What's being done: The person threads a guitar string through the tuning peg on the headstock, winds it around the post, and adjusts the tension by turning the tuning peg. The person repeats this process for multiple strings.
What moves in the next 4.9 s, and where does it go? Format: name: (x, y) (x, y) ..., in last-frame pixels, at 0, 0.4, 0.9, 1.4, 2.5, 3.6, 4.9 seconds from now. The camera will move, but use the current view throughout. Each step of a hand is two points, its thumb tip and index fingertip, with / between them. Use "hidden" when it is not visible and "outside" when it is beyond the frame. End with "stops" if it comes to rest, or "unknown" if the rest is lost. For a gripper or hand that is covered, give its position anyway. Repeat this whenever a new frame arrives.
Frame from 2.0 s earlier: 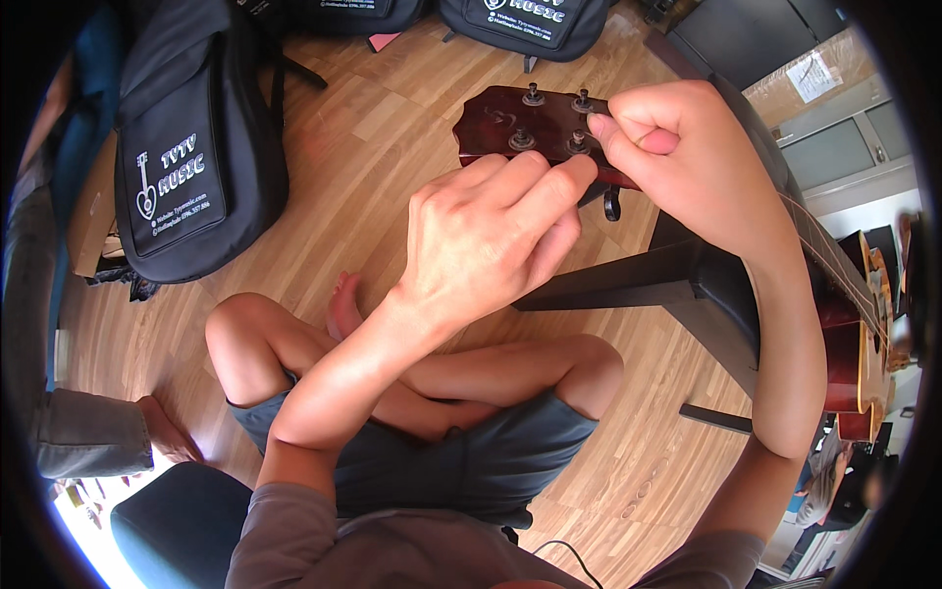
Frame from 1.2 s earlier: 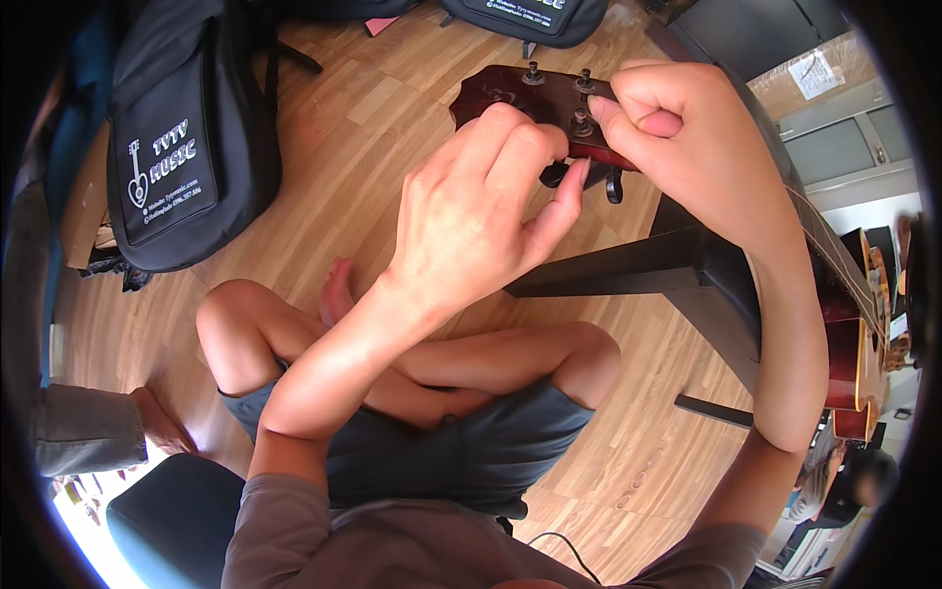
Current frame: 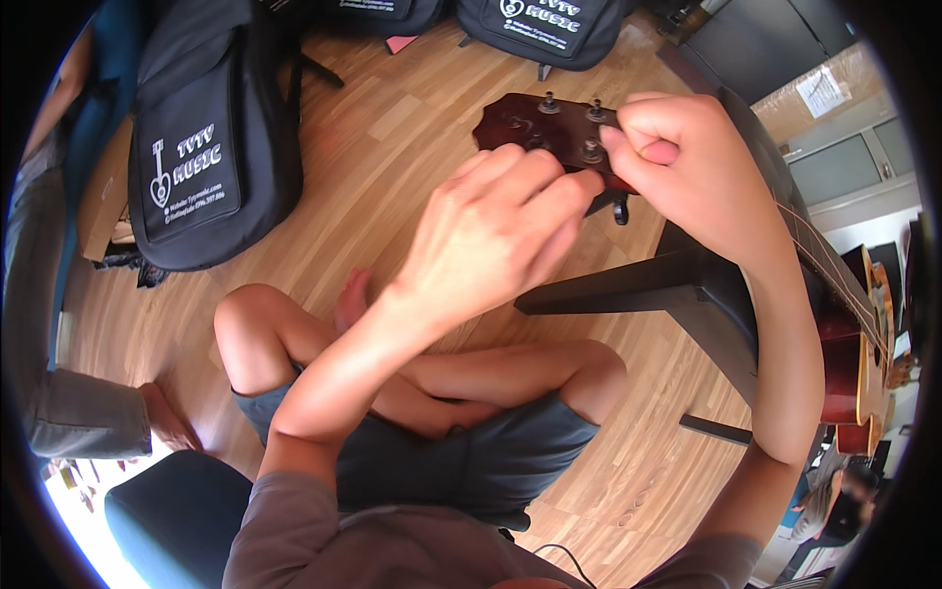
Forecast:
bronze guitar string: hidden hidden hidden (601, 144) (616, 148) (627, 146) (623, 157)
black tuning peg: hidden (574, 200) (525, 193) (525, 193) (525, 193) (525, 193) (567, 196)
left hand: (565, 202)/(581, 193) (572, 205)/(570, 186) (568, 173)/(595, 104) (568, 177)/(609, 106) (584, 142)/(596, 111) (573, 145)/(588, 106) (568, 196)/(552, 183)
right hand: (616, 136)/(674, 146) (618, 126)/(679, 147) (613, 133)/(677, 149) (612, 137)/(672, 154) (623, 119)/(675, 164) (666, 120)/(707, 158) (669, 152)/(724, 174)

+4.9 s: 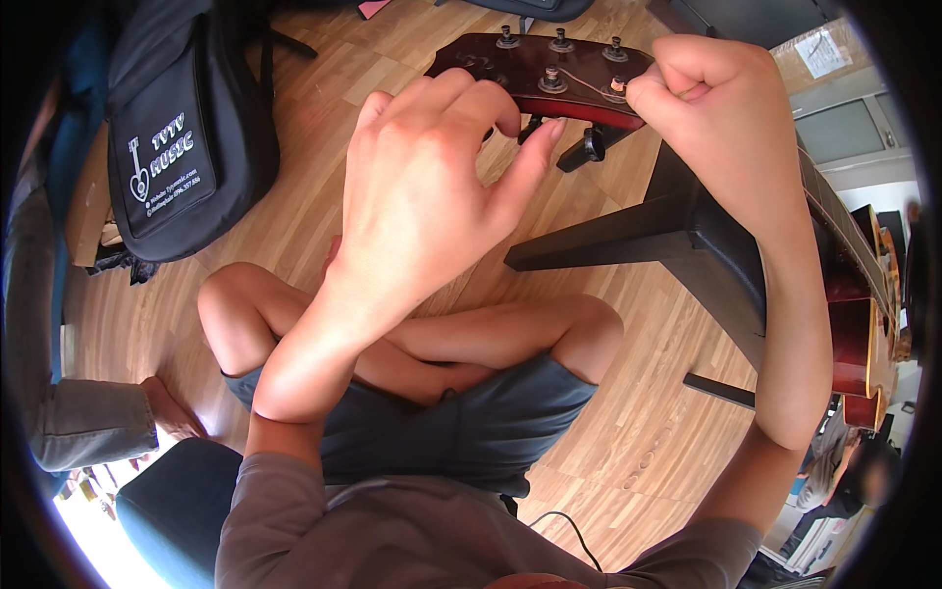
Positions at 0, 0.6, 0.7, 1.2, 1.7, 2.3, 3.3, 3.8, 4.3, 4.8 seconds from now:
left hand: (531, 134)/(510, 120) (537, 101)/(557, 61) (537, 104)/(562, 64) (539, 108)/(561, 72) (531, 88)/(570, 45) (552, 87)/(589, 61) (545, 80)/(571, 52) (545, 79)/(565, 55) (540, 80)/(572, 58) (545, 81)/(573, 67)
right hand: (646, 81)/(712, 103) (643, 78)/(706, 98) (643, 78)/(706, 98) (639, 75)/(706, 98) (648, 80)/(711, 98) (651, 73)/(713, 92) (661, 55)/(726, 88) (645, 42)/(721, 91) (639, 49)/(712, 102) (632, 48)/(712, 95)

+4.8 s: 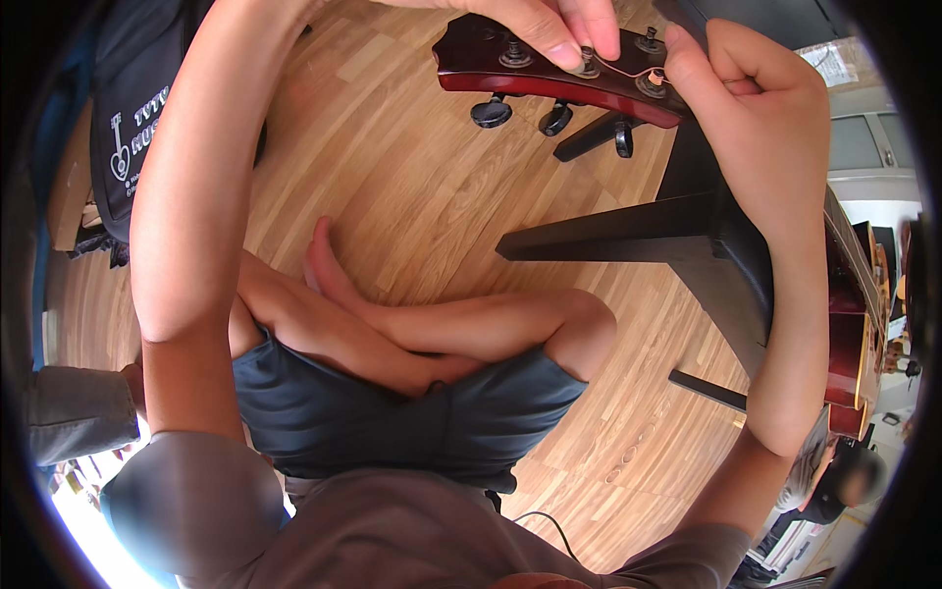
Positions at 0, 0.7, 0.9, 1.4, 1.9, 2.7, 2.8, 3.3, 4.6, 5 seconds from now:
bronze guitar string: (623, 72) (615, 68) (620, 66) (650, 28) (610, 21) (588, 27) (593, 38) (584, 36) (586, 24) (602, 30)
left hand: (576, 59)/(603, 49) (570, 51)/(599, 44) (574, 46)/(595, 46) (590, 51)/(591, 46) (577, 50)/(574, 36) (567, 58)/(587, 26) (567, 64)/(585, 34) (567, 59)/(574, 27) (559, 41)/(575, 10) (558, 48)/(577, 9)
right hand: (668, 37)/(748, 99) (665, 37)/(732, 101) (648, 32)/(740, 101) (636, 40)/(721, 99) (632, 42)/(640, 32) (623, 53)/(620, 35) (625, 56)/(621, 42) (622, 56)/(606, 45) (622, 24)/(635, 40) (621, 20)/(673, 71)

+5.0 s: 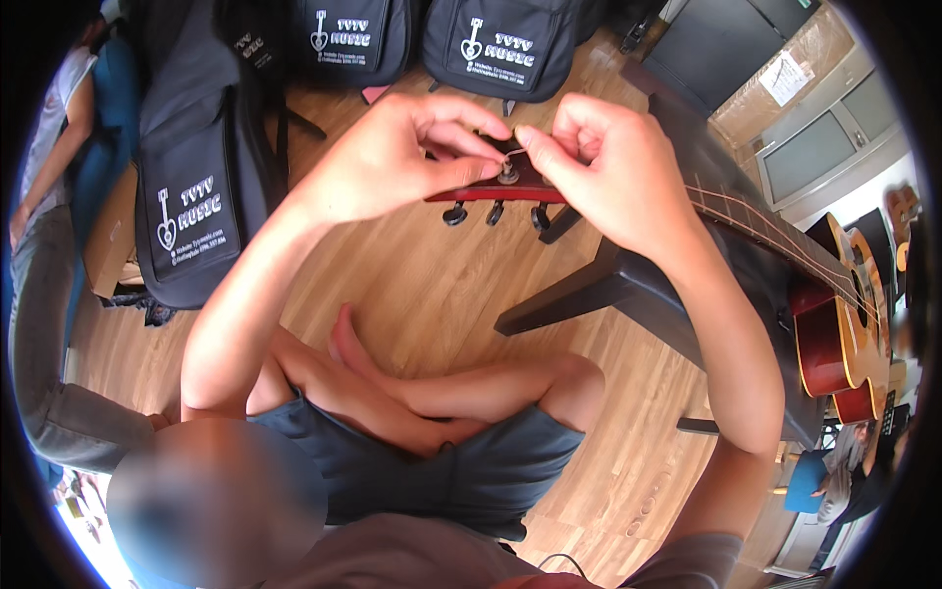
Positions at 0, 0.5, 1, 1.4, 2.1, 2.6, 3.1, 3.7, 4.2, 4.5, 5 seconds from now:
bronze guitar string: (517, 152) (511, 157) (520, 178) (526, 178) (525, 144) (521, 135) (518, 137) (511, 146) (523, 162) (522, 169) (511, 160)
left hand: (490, 172)/(503, 138) (486, 158)/(501, 143) (481, 186)/(502, 170) (483, 221)/(496, 177) (501, 184)/(511, 160) (503, 183)/(510, 147) (504, 182)/(510, 152) (506, 178)/(509, 154) (508, 179)/(515, 153) (506, 178)/(507, 152) (511, 180)/(512, 158)
right hand: (525, 143)/(569, 166) (532, 161)/(592, 182) (549, 207)/(594, 214) (552, 198)/(597, 204) (548, 144)/(590, 169) (547, 152)/(535, 129) (536, 145)/(524, 118) (520, 139)/(536, 141) (540, 166)/(541, 160) (542, 165)/(538, 159) (520, 151)/(517, 144)

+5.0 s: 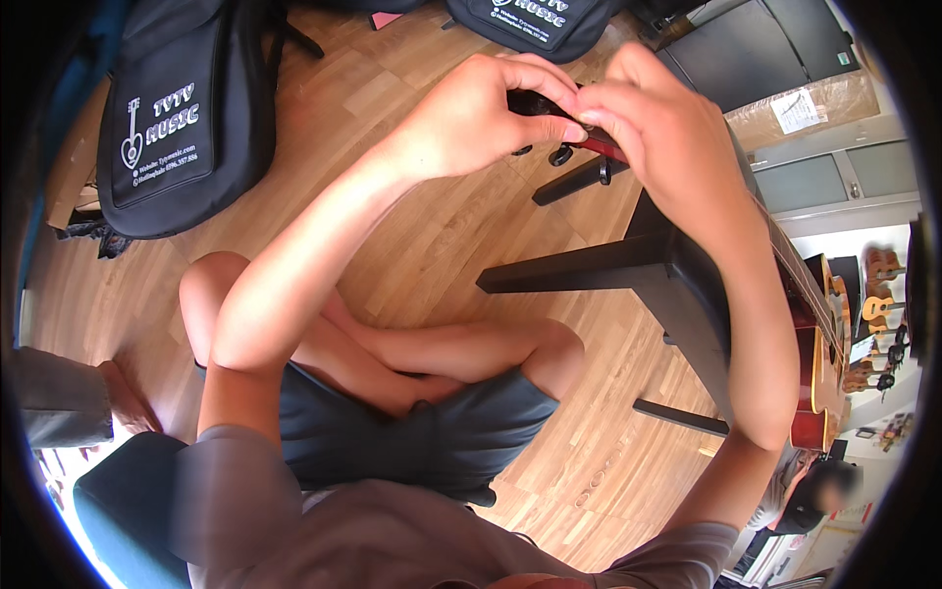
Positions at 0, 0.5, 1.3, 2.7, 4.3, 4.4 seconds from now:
right hand: (598, 113)/(595, 104) (583, 97)/(587, 91) (597, 89)/(592, 99) (625, 117)/(616, 116) (591, 110)/(607, 121) (591, 109)/(608, 120)

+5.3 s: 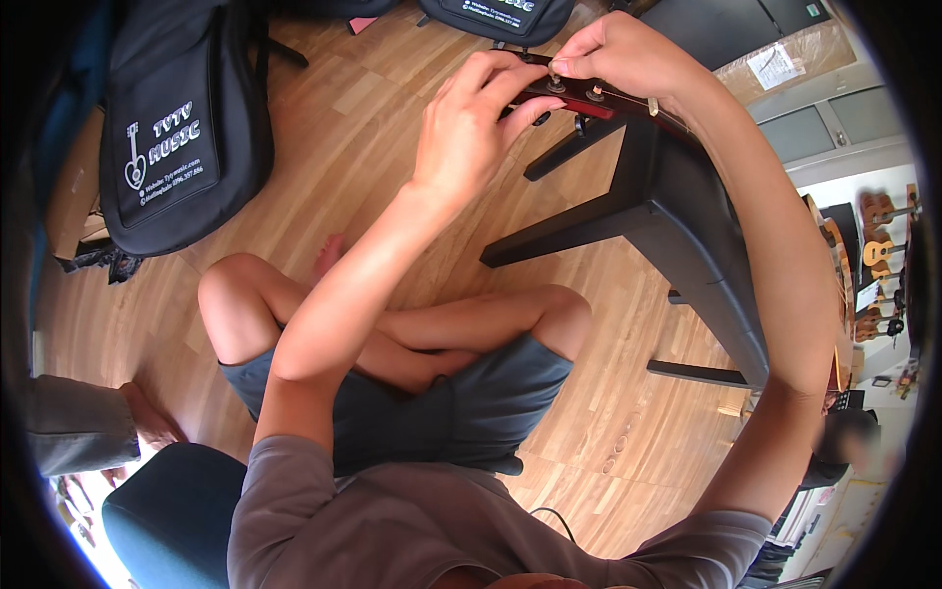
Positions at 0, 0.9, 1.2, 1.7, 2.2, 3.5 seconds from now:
bronze guitar string: (553, 71) (559, 72) (568, 77) (570, 78) (570, 84) (566, 85)
right hand: (557, 67)/(560, 70) (567, 60)/(597, 73) (583, 65)/(613, 94) (585, 67)/(609, 100) (580, 74)/(609, 102) (575, 78)/(610, 105)

